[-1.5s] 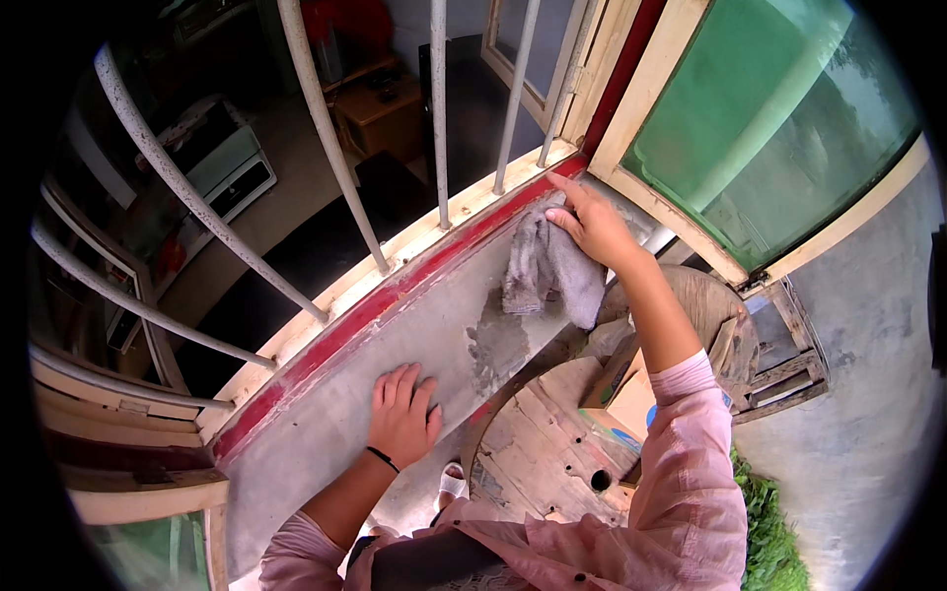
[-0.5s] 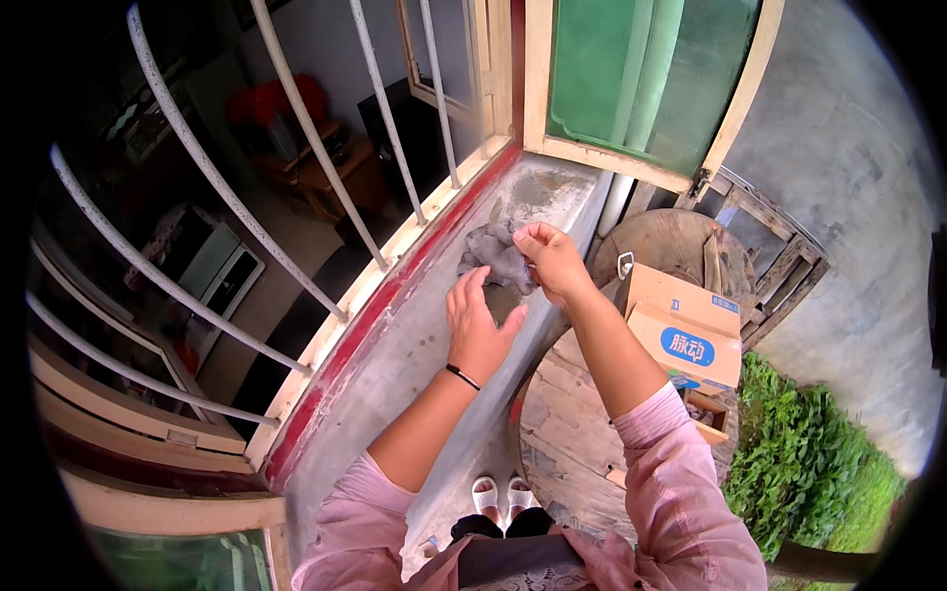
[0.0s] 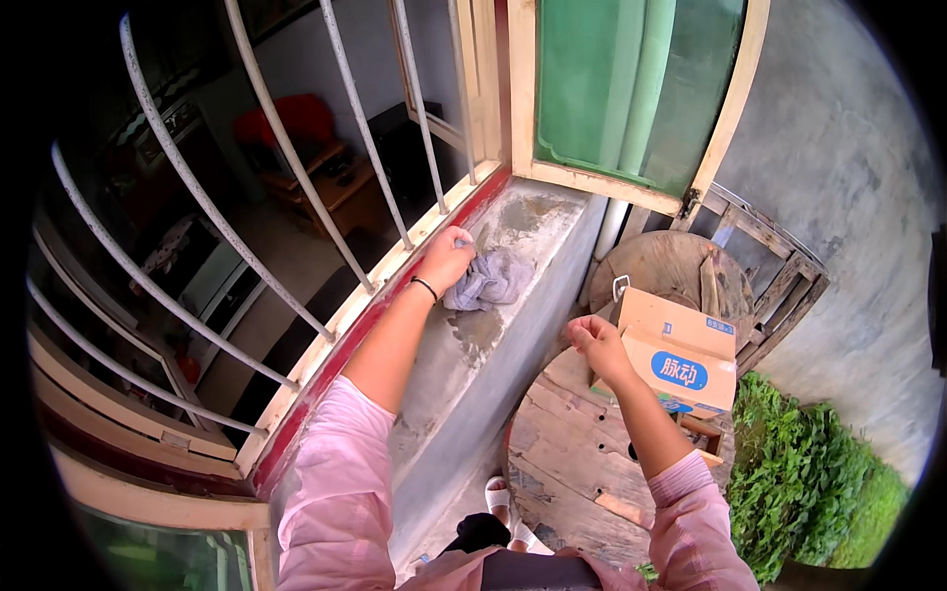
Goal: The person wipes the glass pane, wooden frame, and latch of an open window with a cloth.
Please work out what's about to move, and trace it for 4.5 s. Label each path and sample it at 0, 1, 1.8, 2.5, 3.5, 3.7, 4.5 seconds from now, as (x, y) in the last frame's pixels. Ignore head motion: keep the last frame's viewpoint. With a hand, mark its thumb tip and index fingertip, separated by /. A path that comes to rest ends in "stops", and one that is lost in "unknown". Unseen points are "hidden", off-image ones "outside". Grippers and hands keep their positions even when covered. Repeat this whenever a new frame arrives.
grey cleaning cloth: (488, 279) (513, 249) (509, 241) (506, 244) stops
left hand: (472, 249)/(471, 242) (506, 170)/(493, 166) (500, 165)/(490, 167) (494, 168)/(494, 168) (509, 188)/(500, 163) (511, 187)/(501, 169) (510, 186)/(506, 170)
right hand: (573, 325)/(570, 327) (516, 258)/(531, 241) stops

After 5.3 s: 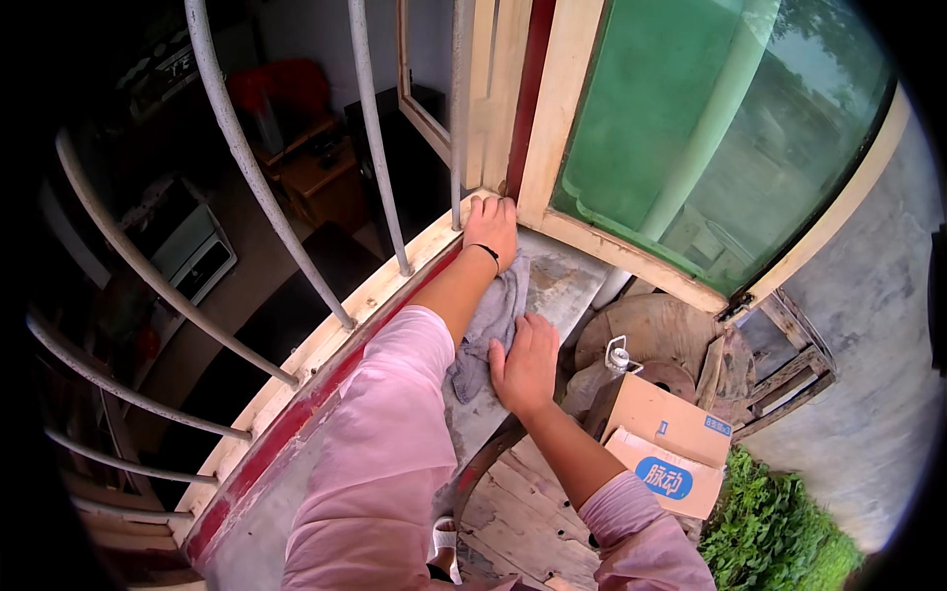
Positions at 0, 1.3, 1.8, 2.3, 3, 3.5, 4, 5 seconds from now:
grey cleaning cloth: (493, 318) (487, 316) (494, 315) (481, 309) (500, 300) (498, 290) (498, 299) (491, 306)
left hand: (504, 228)/(503, 204) (500, 234)/(511, 210) (503, 227)/(504, 203) (469, 264)/(461, 241) (502, 195)/(495, 194) (500, 194)/(497, 185) (518, 219)/(509, 201) (509, 222)/(513, 212)

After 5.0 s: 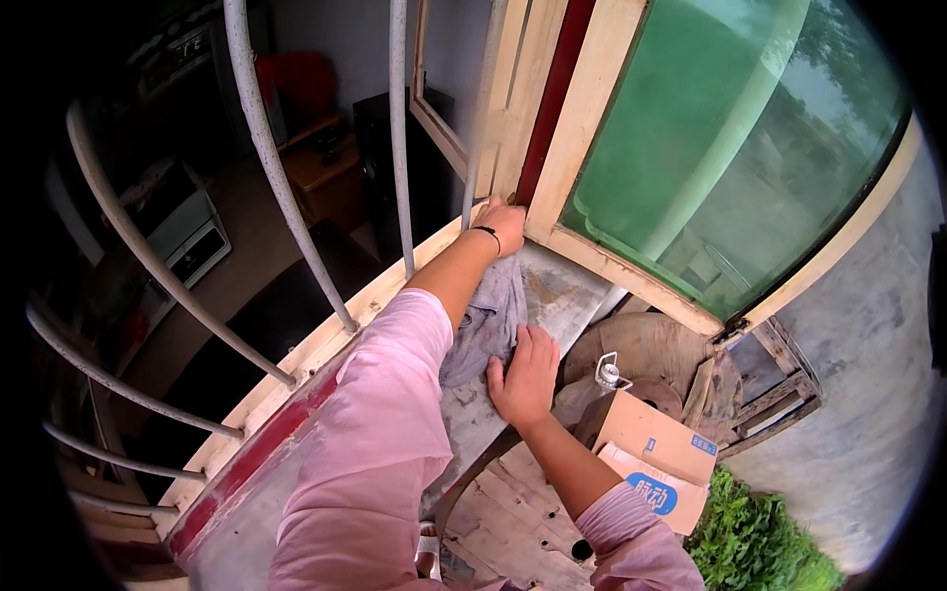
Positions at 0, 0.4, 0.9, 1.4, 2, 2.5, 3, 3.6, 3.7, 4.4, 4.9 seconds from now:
grey cleaning cloth: (490, 315) (486, 325) (500, 322) (454, 351) (307, 489) (313, 590) (372, 530) (516, 324) (513, 313) (506, 306) (511, 294)
left hand: (514, 232)/(518, 222) (487, 258)/(487, 247) (515, 239)/(511, 229) (410, 324)/(401, 304) (244, 495)/(228, 471) outside/(260, 584) outside/(245, 589) outside outside outside outside

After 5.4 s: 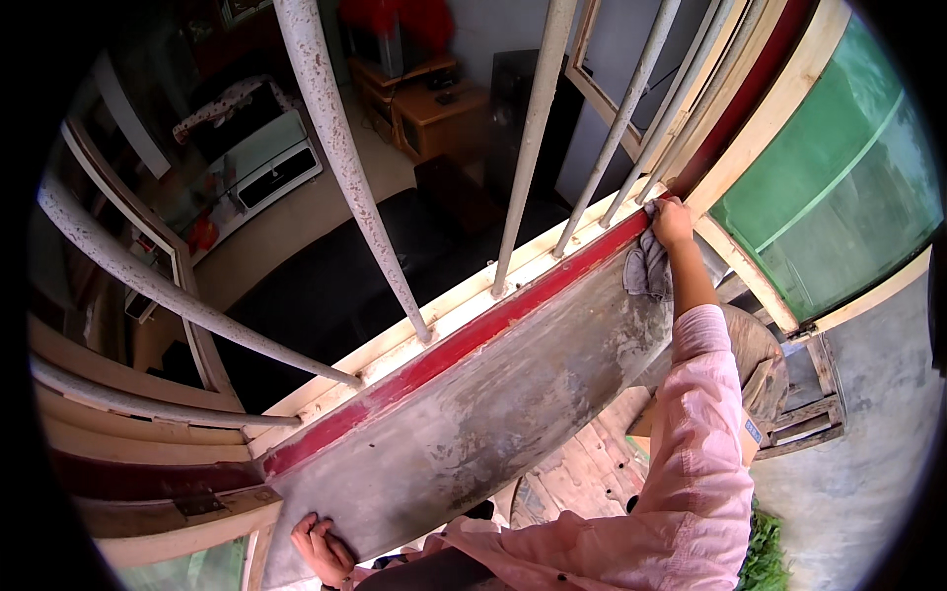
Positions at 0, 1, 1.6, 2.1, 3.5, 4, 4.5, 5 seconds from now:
grey cleaning cloth: (647, 262) (546, 333) (559, 336) (543, 350) (557, 323) (492, 385) (543, 386) (574, 333)
right hand: (651, 216)/(649, 208) (496, 319)/(494, 309) (471, 333)/(470, 328) (471, 333)/(463, 328) (564, 271)/(567, 263) (502, 338)/(489, 336) (635, 277)/(616, 271) (628, 247)/(633, 244)

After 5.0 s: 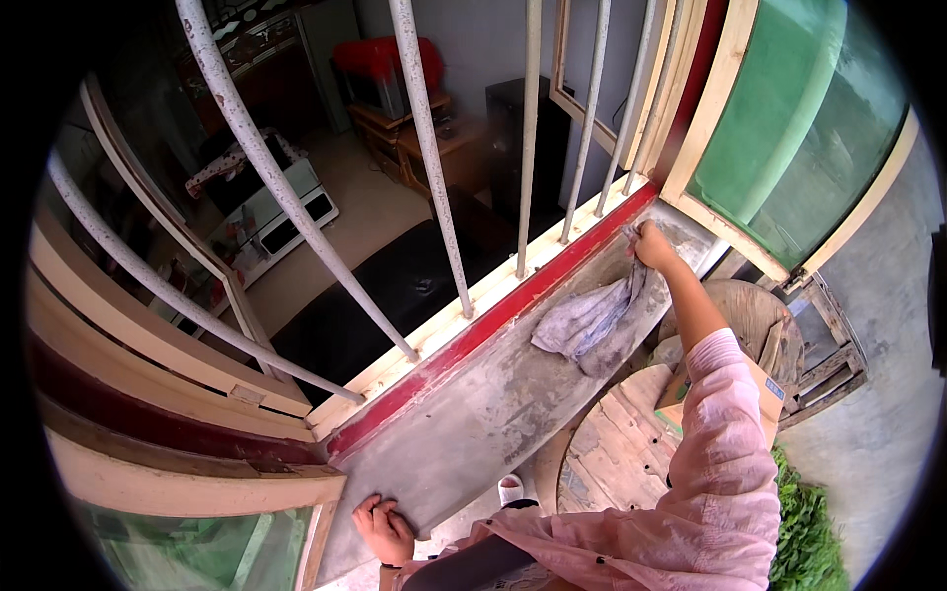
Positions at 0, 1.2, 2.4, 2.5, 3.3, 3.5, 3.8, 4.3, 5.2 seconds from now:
grey cleaning cloth: (595, 316) (597, 300) (542, 345) (522, 353) (488, 383) (472, 391) (474, 391) (461, 402) (464, 399)
right hand: (630, 235)/(633, 232) (597, 242)/(592, 238) (456, 359)/(451, 353) (424, 383)/(419, 377) (387, 413)/(383, 409) (366, 432)/(362, 426) (365, 432)/(355, 425) (345, 447)/(342, 441) (340, 445)/(336, 440)

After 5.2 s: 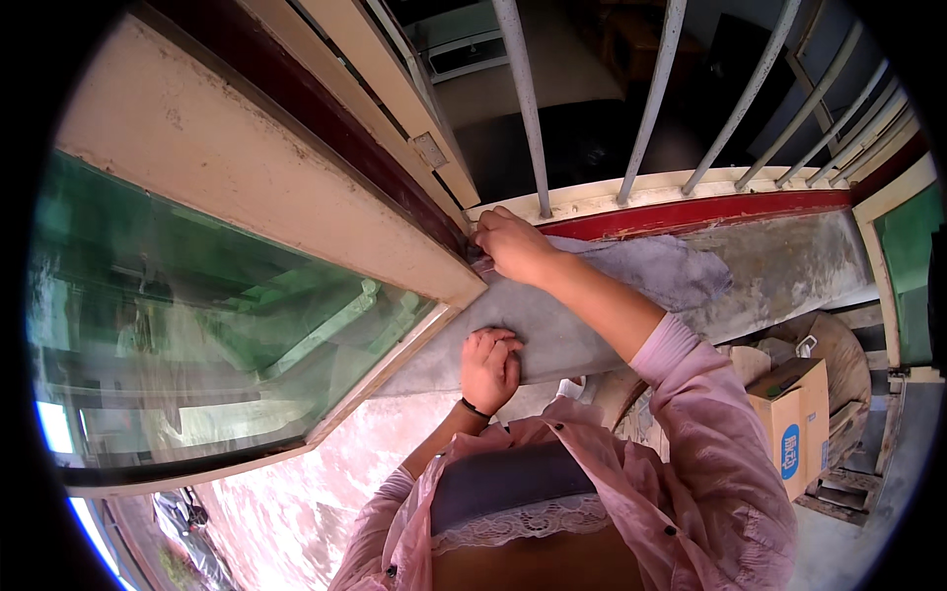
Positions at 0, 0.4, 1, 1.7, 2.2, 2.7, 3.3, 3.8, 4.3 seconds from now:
grey cleaning cloth: (639, 269) (640, 269) (651, 270) (638, 293) (563, 321) (559, 202) outside outside hidden
left hand: (509, 355)/(517, 346) (508, 355)/(516, 347) (505, 354)/(514, 346) (526, 337)/(528, 329) (483, 344)/(481, 343) (474, 363)/(472, 355) (468, 350)/(465, 344) (467, 348)/(461, 343) (469, 338)/(463, 334)
right hand: (487, 255)/(484, 249) (487, 261)/(479, 254) (501, 256)/(488, 259) (534, 300)/(534, 277) (567, 301)/(573, 302) (540, 150)/(504, 67) unknown

